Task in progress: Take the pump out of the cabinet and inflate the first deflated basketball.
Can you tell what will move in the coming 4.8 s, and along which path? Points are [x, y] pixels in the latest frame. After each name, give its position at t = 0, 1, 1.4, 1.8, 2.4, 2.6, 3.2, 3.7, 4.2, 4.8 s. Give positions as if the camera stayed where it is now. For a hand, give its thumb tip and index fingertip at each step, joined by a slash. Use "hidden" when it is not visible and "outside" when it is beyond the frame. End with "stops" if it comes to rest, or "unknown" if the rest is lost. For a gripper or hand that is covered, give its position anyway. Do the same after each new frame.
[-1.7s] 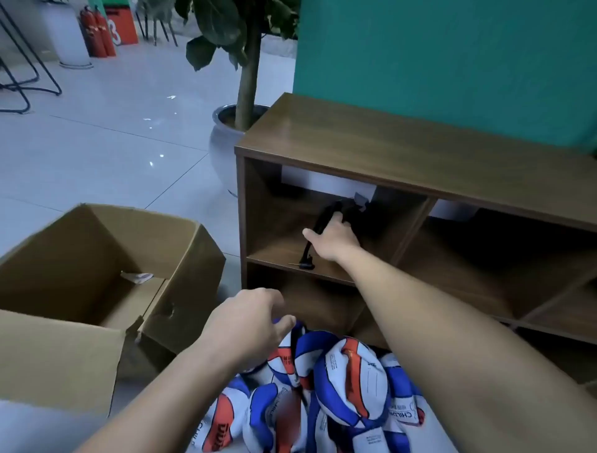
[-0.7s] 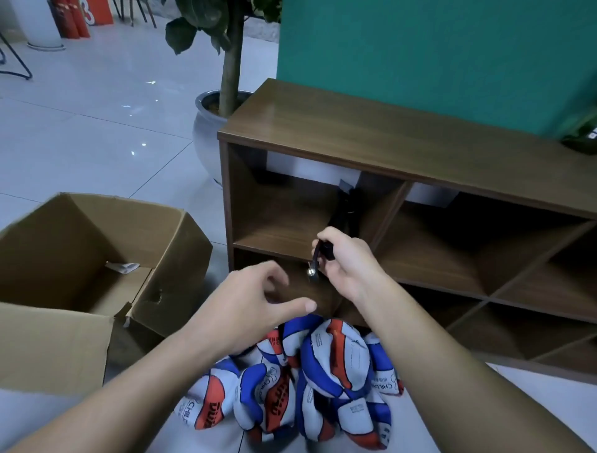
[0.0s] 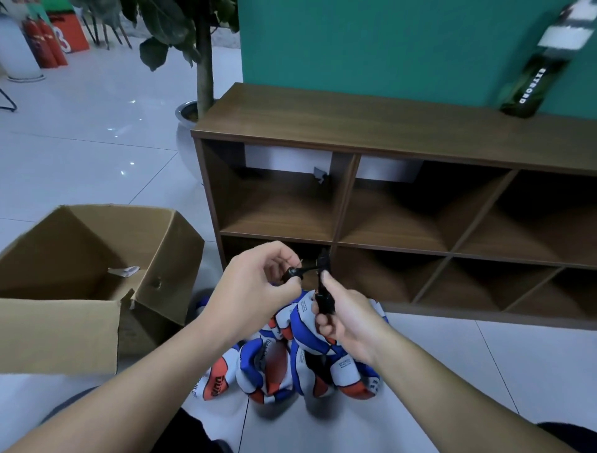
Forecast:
black hand pump with hose: [324, 290] [242, 368] [243, 344] [227, 345] [266, 343] [290, 355] [378, 265] [339, 342] [331, 348] [342, 344]
deflated red, white and blue basketball: [312, 325] [312, 325] [312, 325] [317, 324] [359, 318] [389, 321] [420, 324] [418, 332] [423, 338] [435, 338]
left hand: [297, 280]/[297, 271] [306, 259]/[306, 270] [294, 252]/[292, 267] [285, 257]/[286, 267] [324, 251]/[326, 270] [340, 264]/[352, 272] [379, 269]/[383, 273] [381, 273]/[386, 275] [381, 274]/[387, 279] [391, 276]/[398, 282]
right hand: [320, 275]/[312, 297] [307, 359]/[295, 326] [326, 319]/[306, 278] [319, 326]/[302, 294] [371, 314]/[379, 289] [390, 329]/[383, 270] [395, 311]/[399, 276] [389, 313]/[394, 277] [393, 316]/[396, 280] [405, 322]/[403, 279]

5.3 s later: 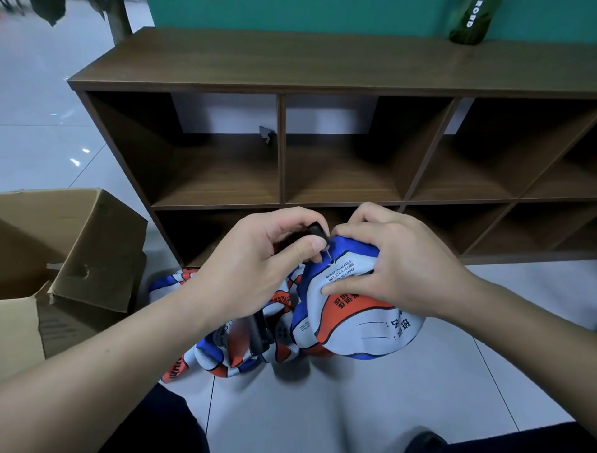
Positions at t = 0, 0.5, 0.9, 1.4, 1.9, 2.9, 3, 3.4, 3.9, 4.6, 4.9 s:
black hand pump with hose: [257, 329] [275, 337] [280, 342] [276, 336] [275, 337] [279, 341] [279, 341] [286, 361] [289, 348] [293, 320] [296, 315]
deflated red, white and blue basketball: [358, 301] [358, 316] [363, 309] [358, 300] [358, 303] [361, 307] [362, 305] [376, 307] [384, 338] [384, 320] [383, 321]
left hand: [314, 243]/[323, 246] [319, 255]/[332, 257] [310, 254]/[326, 253] [315, 252]/[327, 252] [310, 251]/[323, 249] [326, 268]/[334, 262] [327, 265]/[334, 262] [333, 264]/[335, 260] [335, 299]/[343, 287] [272, 336]/[270, 285] [290, 297]/[282, 292]
right hand: [321, 290]/[328, 242] [346, 311]/[340, 242] [351, 306]/[340, 234] [347, 298]/[336, 234] [348, 298]/[337, 235] [340, 295]/[333, 241] [340, 292]/[335, 240] [336, 294]/[341, 241] [344, 330]/[339, 272] [364, 306]/[357, 258] [363, 312]/[355, 261]

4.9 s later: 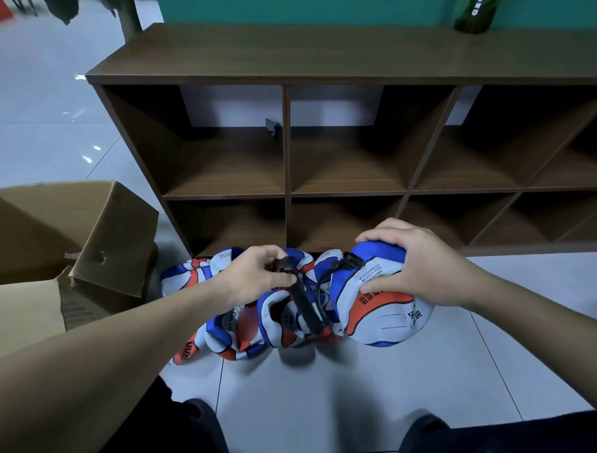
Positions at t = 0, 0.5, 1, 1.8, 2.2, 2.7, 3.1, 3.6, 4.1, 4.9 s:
black hand pump with hose: [300, 297] [257, 309] [267, 314] [307, 312] [309, 310] [310, 316] [311, 316] [299, 318] [308, 326] [298, 324]
deflated red, white and blue basketball: [381, 295] [364, 383] [334, 389] [312, 378] stops
left hand: [295, 280]/[287, 275] [265, 314]/[270, 292] [292, 320]/[295, 298] [311, 329]/[304, 319] [292, 321]/[288, 318] [317, 331]/[295, 327] [318, 331]/[302, 326] [300, 329]/[281, 328] [310, 330]/[292, 328] [298, 331]/[280, 333]
right hand: [363, 291]/[357, 244] [371, 349]/[345, 349] [358, 355]/[341, 359] [356, 295]/[351, 307] [386, 308]/[395, 312] [365, 302]/[368, 318] [347, 292]/[340, 312] [376, 299]/[383, 319] [350, 308]/[343, 332] [363, 313]/[362, 334]

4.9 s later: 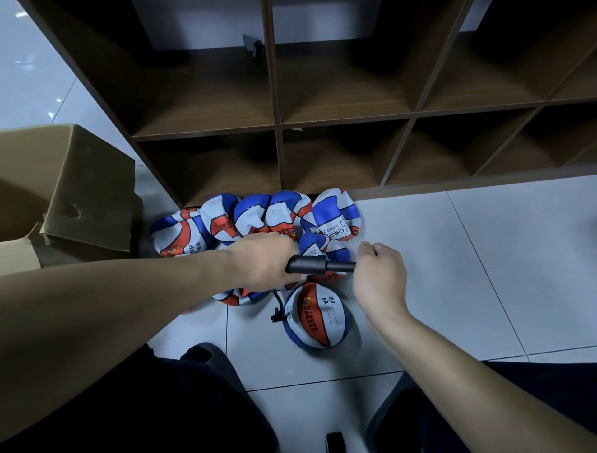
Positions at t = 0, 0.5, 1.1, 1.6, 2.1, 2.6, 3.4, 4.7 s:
black hand pump with hose: [300, 264] [306, 264] [297, 258] [312, 259] [295, 255] [309, 252] [298, 250] [289, 253]
left hand: [300, 272]/[281, 275] [311, 270]/[290, 272] [296, 268]/[277, 270] [317, 266]/[297, 270] [292, 269]/[274, 270] [312, 261]/[291, 263] [298, 264]/[279, 264] [284, 265]/[265, 265]
right hand: [370, 248]/[370, 268] [345, 243]/[340, 260] [369, 238]/[371, 256] [352, 236]/[341, 252] [387, 237]/[400, 248] [363, 226]/[356, 249] [394, 214]/[407, 232] [371, 232]/[389, 241]

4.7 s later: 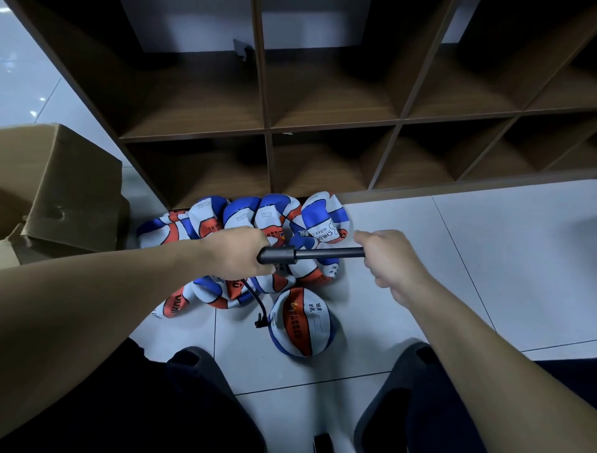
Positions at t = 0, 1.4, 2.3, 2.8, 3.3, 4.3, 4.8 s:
black hand pump with hose: [278, 255] [287, 255] [295, 249] [289, 248] [303, 254] [298, 250] [304, 252]
left hand: [272, 267]/[254, 268] [282, 266]/[263, 268] [289, 260]/[271, 262] [281, 254]/[269, 259] [294, 259]/[282, 263] [283, 255]/[276, 258] [294, 259]/[286, 262]
right hand: [358, 235]/[375, 244] [366, 231]/[366, 252] [368, 226]/[385, 235] [358, 232]/[371, 246] [339, 232]/[335, 250] [359, 234]/[370, 244] [336, 226]/[334, 247]

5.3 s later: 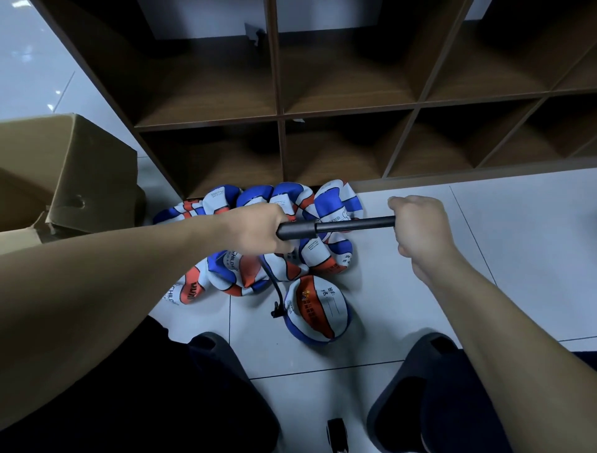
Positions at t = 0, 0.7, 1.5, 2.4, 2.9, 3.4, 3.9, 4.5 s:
black hand pump with hose: [297, 230] [323, 235] [305, 233] [315, 231] [302, 235] [318, 240] [298, 236] [315, 238]
left hand: [290, 245]/[271, 244] [313, 245]/[305, 248] [294, 244]/[281, 247] [302, 238]/[293, 245] [289, 241]/[279, 246] [309, 247]/[301, 249] [285, 243]/[274, 248] [304, 244]/[294, 246]
right hand: [393, 204]/[397, 214] [364, 211]/[373, 230] [380, 216]/[396, 226] [385, 205]/[397, 216] [369, 217]/[377, 232] [353, 218]/[349, 236] [390, 219]/[407, 227] [366, 215]/[369, 237]

